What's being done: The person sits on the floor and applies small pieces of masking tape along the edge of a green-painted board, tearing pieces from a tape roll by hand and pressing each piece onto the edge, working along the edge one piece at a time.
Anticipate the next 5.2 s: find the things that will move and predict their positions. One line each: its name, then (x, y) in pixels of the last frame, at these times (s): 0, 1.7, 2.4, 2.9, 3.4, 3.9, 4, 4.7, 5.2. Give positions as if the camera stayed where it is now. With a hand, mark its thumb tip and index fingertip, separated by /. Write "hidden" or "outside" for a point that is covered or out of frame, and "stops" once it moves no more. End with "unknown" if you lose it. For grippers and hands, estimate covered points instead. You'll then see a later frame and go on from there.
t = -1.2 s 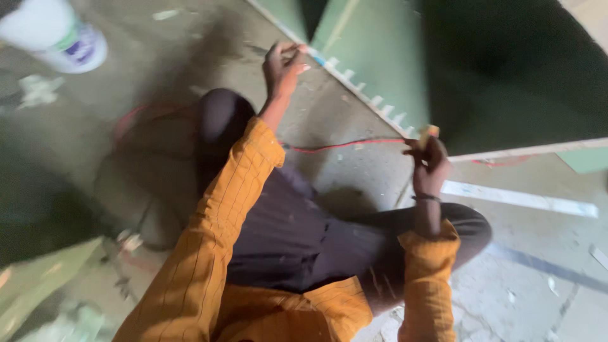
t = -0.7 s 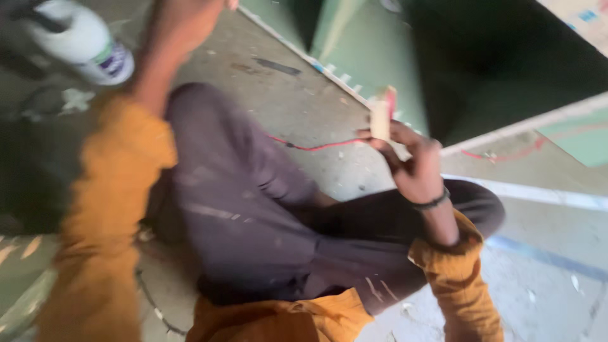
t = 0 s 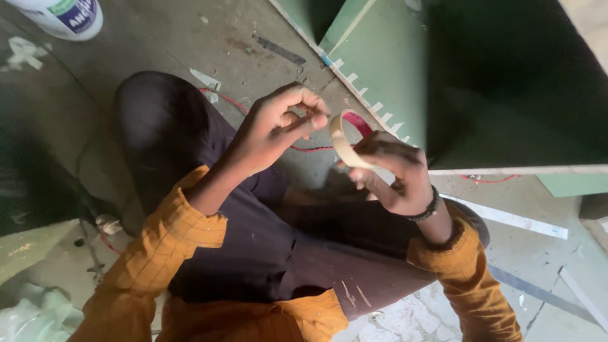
masking tape roll: (352, 139) hidden hidden hidden hidden hidden hidden (362, 67) (379, 117)
small piece of masking tape: hidden hidden hidden hidden hidden hidden hidden (312, 57) (297, 49)
left hand: (325, 121)/(324, 115) (316, 75)/(313, 73) (318, 49)/(307, 46) (320, 62)/(311, 43) (321, 47)/(313, 45) (323, 40)/(313, 37) (322, 40)/(311, 35) (322, 46)/(311, 47) (296, 38)/(295, 46)
right hand: (351, 171)/(345, 160) (340, 65)/(340, 60) (304, 56)/(310, 43) (320, 49)/(319, 42) (319, 31)/(319, 31) (319, 30)/(325, 28) (319, 33)/(326, 30) (351, 68)/(357, 67) (382, 116)/(378, 125)

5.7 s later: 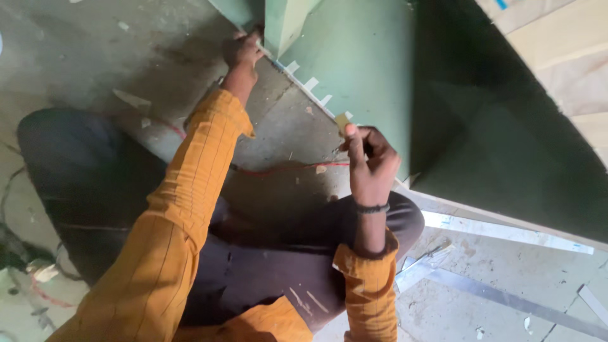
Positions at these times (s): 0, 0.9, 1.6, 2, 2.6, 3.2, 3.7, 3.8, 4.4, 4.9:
masking tape roll: (346, 128) (310, 126) (320, 125) (314, 130) (339, 85) (324, 67) (328, 67) stops
small piece of masking tape: hidden hidden hidden hidden (304, 90) (293, 62) (295, 60) (294, 61) (298, 60) (302, 66)
left hand: (263, 17)/(256, 21) (296, 128)/(296, 110) (298, 126)/(301, 123) (305, 126)/(296, 117) (296, 86)/(289, 67) (286, 61)/(287, 53) (299, 55)/(287, 49) (298, 59)/(288, 45) (300, 82)/(299, 62) (300, 82)/(294, 55)
right hand: (348, 127)/(346, 132) (296, 145)/(301, 132) (303, 142)/(305, 137) (304, 146)/(305, 137) (318, 92)/(329, 91) (305, 79)/(314, 75) (311, 77)/(319, 73) stops

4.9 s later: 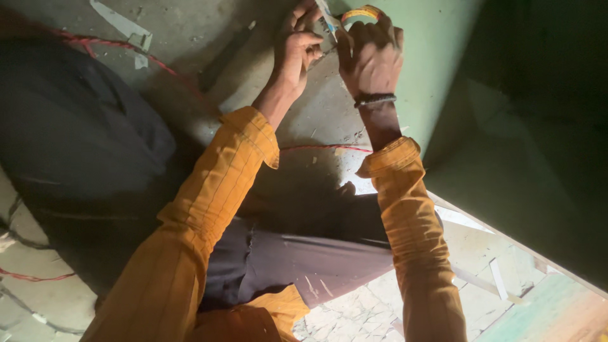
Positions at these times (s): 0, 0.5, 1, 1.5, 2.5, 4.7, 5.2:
masking tape roll: (362, 22) (365, 18) (372, 7) (391, 17) (432, 36) (405, 87) (391, 65)
small piece of masking tape: (326, 13) (327, 19) (336, 23) (338, 31) hidden hidden hidden
left hand: (319, 32)/outside (322, 29)/outside (338, 21)/(326, 2) (344, 8)/(332, 5) unknown
right hand: (340, 31)/(350, 31) (344, 24)/(353, 22) (344, 16)/(360, 22) (348, 1)/(365, 9) (420, 22)/(417, 40) (397, 70)/(387, 85) (375, 48)/(390, 43)

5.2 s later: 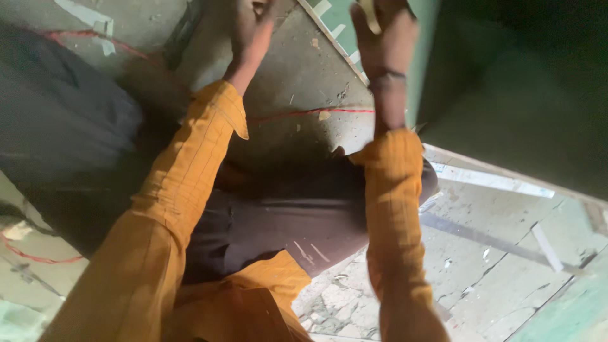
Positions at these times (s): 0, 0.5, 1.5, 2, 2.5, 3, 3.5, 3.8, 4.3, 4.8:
masking tape roll: (369, 15) outside stops
left hand: outside (267, 20)/outside (274, 11)/outside (274, 13)/outside (266, 17)/(266, 5) (279, 23)/(277, 8) (285, 20)/outside (284, 41)/(296, 5) (288, 30)/outside (278, 30)/outside
right hand: (352, 3)/outside outside outside outside outside outside/(307, 3) outside outside outside outside

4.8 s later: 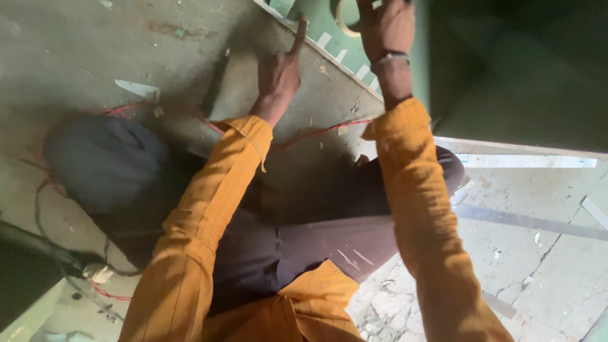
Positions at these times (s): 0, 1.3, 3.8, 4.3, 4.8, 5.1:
left hand: (286, 64)/(306, 7) outside/(261, 1) unknown
right hand: outside (376, 1)/(381, 14) (568, 285)/(590, 243) (592, 265)/(604, 227) (477, 182)/(479, 165) (344, 45)/(352, 26)

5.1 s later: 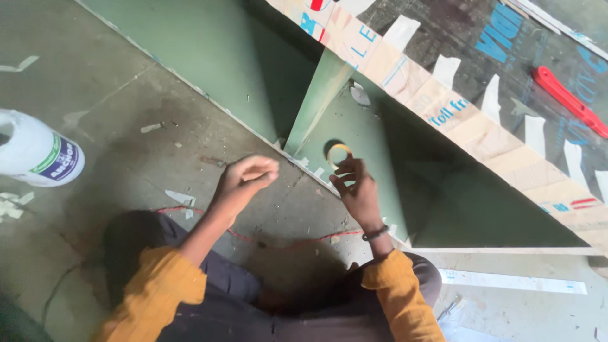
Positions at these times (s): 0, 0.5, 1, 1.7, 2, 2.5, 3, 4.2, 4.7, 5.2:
masking tape roll: (339, 157) (339, 157) (341, 158) (343, 153) (342, 147) (338, 143) (340, 140) (337, 138) (311, 166) (267, 201)
left hand: (272, 175)/(275, 166) (283, 176)/(285, 167) (283, 164)/(283, 166) (284, 165)/(280, 168) (286, 175)/(285, 176) (282, 173)/(281, 175) (280, 176)/(280, 174) (298, 200)/(293, 177) (286, 201)/(278, 183) (280, 216)/(273, 194)
right hand: (335, 179)/(340, 167) (304, 191)/(307, 173) (347, 186)/(352, 175) (355, 180)/(356, 176) (356, 176)/(358, 172) (352, 176)/(354, 170) (351, 174)/(354, 169) (347, 170)/(350, 165) (319, 187)/(319, 179) (283, 223)/(284, 210)

